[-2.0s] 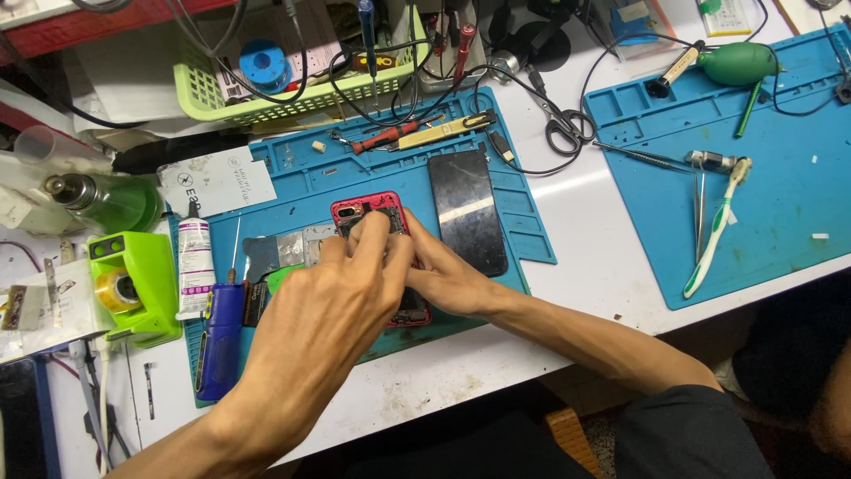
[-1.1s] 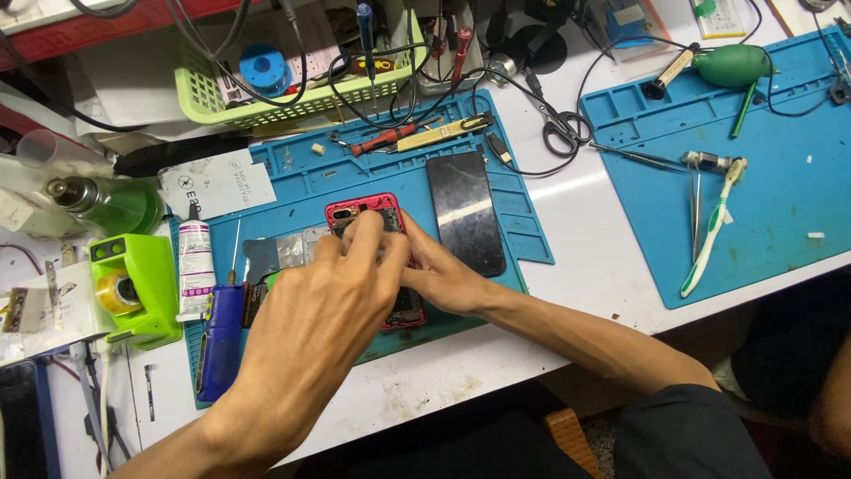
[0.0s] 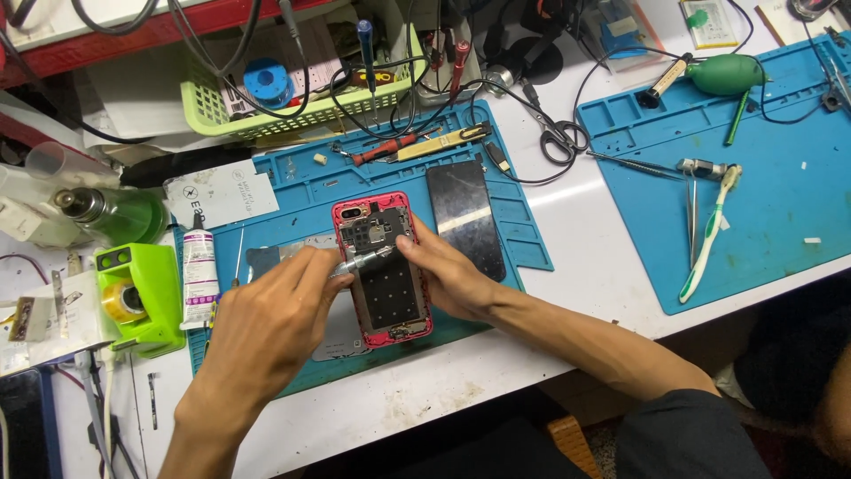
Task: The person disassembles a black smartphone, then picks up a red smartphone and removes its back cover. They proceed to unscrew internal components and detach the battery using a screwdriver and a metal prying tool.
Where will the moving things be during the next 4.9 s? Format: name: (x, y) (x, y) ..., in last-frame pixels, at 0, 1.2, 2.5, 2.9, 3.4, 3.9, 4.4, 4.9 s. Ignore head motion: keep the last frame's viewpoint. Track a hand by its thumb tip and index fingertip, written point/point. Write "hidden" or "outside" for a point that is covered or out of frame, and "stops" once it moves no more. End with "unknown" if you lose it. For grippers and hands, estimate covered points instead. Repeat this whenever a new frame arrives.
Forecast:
red smartphone with exposed internals: (383, 269) (382, 272) (386, 279) (384, 278) (388, 280) (388, 280) (400, 268) (405, 265)
silver precision screwdriver: (346, 267) (335, 248) (349, 244) (344, 240) (338, 235) (341, 238) (327, 263) (328, 270)
left hand: (347, 280)/(328, 273) (307, 245)/(339, 243) (309, 263)/(348, 233) (317, 257)/(340, 250) (348, 240)/(314, 256) (334, 244)/(325, 240) (317, 266)/(315, 257) (319, 277)/(314, 272)
right hand: (400, 240)/(377, 208) (378, 275)/(361, 224) (377, 280)/(364, 226) (377, 280)/(368, 227) (384, 277)/(367, 229) (386, 278)/(364, 229) (394, 259)/(399, 179) (390, 255)/(388, 249)

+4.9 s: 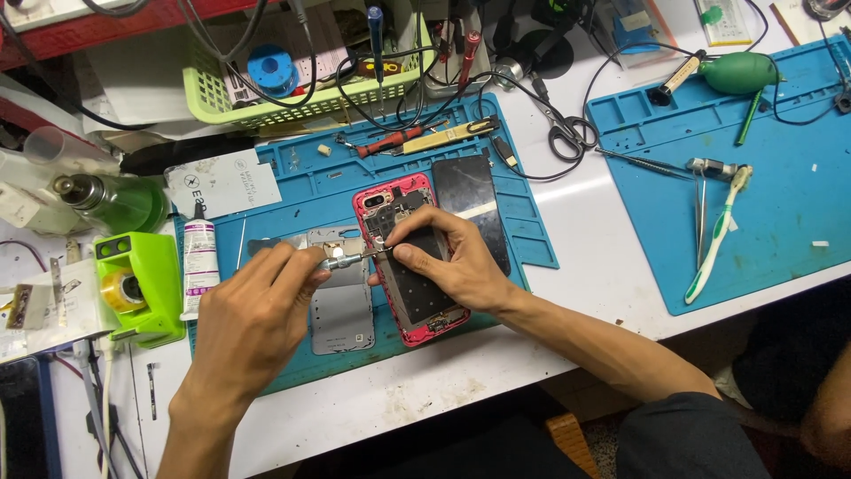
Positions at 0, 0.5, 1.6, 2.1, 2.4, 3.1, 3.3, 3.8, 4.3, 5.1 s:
red smartphone with exposed internals: (411, 259) (410, 263) (414, 257) (422, 239) (406, 265) (363, 290) (373, 290) (385, 280) (390, 284) (394, 282)
silver precision screwdriver: (332, 263) (333, 270) (341, 268) (333, 277) (304, 260) (290, 248) (300, 248) (340, 251) (326, 258) (343, 242)
left hand: (322, 270)/(318, 265) (313, 271)/(324, 261) (349, 281)/(337, 262) (332, 295)/(325, 277) (326, 272)/(318, 271) (337, 254)/(329, 262) (350, 256)/(344, 258) (340, 255)/(334, 234) (314, 255)/(345, 237) (327, 247)/(333, 241)
right hand: (396, 249)/(393, 243) (393, 257)/(393, 253) (399, 249)/(395, 234) (410, 227)/(411, 223) (403, 240)/(402, 243) (397, 237)/(410, 150) (378, 268)/(353, 209) (390, 257)/(369, 232) stops

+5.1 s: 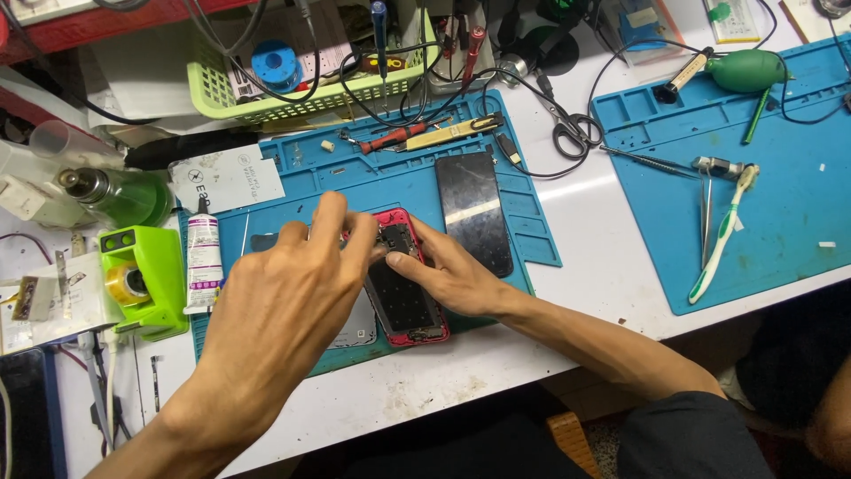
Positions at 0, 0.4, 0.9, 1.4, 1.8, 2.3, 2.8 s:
red smartphone with exposed internals: (396, 278) (395, 278) (396, 275) (395, 277) (398, 276) (414, 266) (416, 268)
left hand: (330, 242)/(336, 236) (276, 293)/(362, 212) (299, 279)/(360, 223) (329, 248)/(338, 248) (338, 237)/(308, 247) (345, 260)/(329, 252) (335, 249)/(323, 238)
right hand: (389, 254)/(367, 229) (389, 255)/(372, 226) (391, 250)/(374, 226) (389, 253)/(366, 226) (396, 244)/(380, 186) (406, 234)/(405, 227) (399, 239)/(403, 174)

